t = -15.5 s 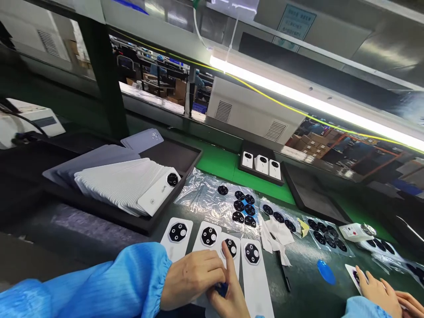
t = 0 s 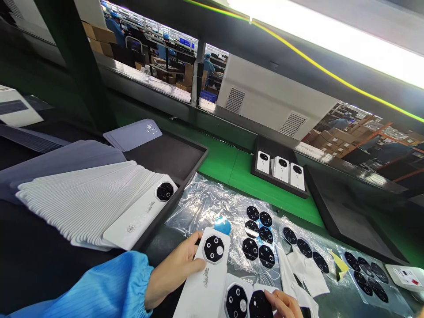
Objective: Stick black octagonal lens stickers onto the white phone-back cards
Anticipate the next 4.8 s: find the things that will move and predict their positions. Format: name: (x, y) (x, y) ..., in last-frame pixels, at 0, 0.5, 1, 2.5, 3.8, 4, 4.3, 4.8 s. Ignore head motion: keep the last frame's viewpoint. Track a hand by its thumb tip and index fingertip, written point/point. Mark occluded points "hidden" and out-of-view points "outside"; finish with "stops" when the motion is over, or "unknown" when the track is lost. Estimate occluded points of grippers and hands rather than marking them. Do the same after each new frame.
white phone-back card: (205, 283) (205, 281) (205, 294) (204, 308) (202, 307) (201, 306) (196, 310) (191, 311)
black octagonal lens sticker: hidden hidden (242, 289) (218, 273) (217, 271) (217, 272) (215, 274) (213, 277)
left hand: (212, 266)/(215, 241) (214, 266)/(216, 240) (214, 279)/(219, 251) (210, 290)/(214, 265) (212, 288)/(218, 266) (208, 289)/(219, 265) (212, 268)/(219, 263) (215, 271)/(219, 267)

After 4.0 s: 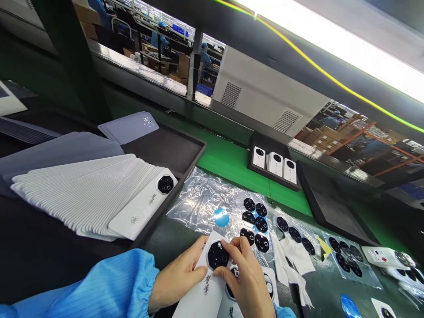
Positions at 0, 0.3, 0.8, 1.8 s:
white phone-back card: (205, 284) (201, 288) (197, 288) (197, 294)
black octagonal lens sticker: (219, 255) (217, 257) (216, 260) (217, 264)
left hand: (212, 270)/(221, 250) (215, 251)/(220, 248) (218, 254)/(220, 251) (225, 267)/(220, 260)
right hand: (221, 260)/(219, 242) (211, 265)/(218, 246) (205, 266)/(219, 255) (235, 264)/(227, 252)

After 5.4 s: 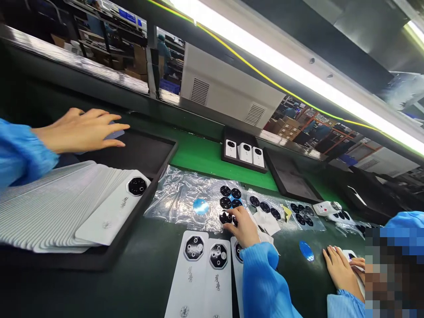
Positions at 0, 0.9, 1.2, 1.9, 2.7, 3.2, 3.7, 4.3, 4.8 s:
white phone-back card: (189, 278) (189, 278) (189, 278) (189, 278) (175, 281) (174, 271) (171, 274) (174, 273) (174, 273)
black octagonal lens sticker: (226, 218) (226, 216) (225, 218) (205, 279) (222, 277) hidden hidden (218, 262) (218, 262)
right hand: (225, 222)/(223, 214) (226, 221)/(222, 208) (228, 223)/(221, 207) (240, 275)/(235, 254) (222, 290)/(223, 270) unknown

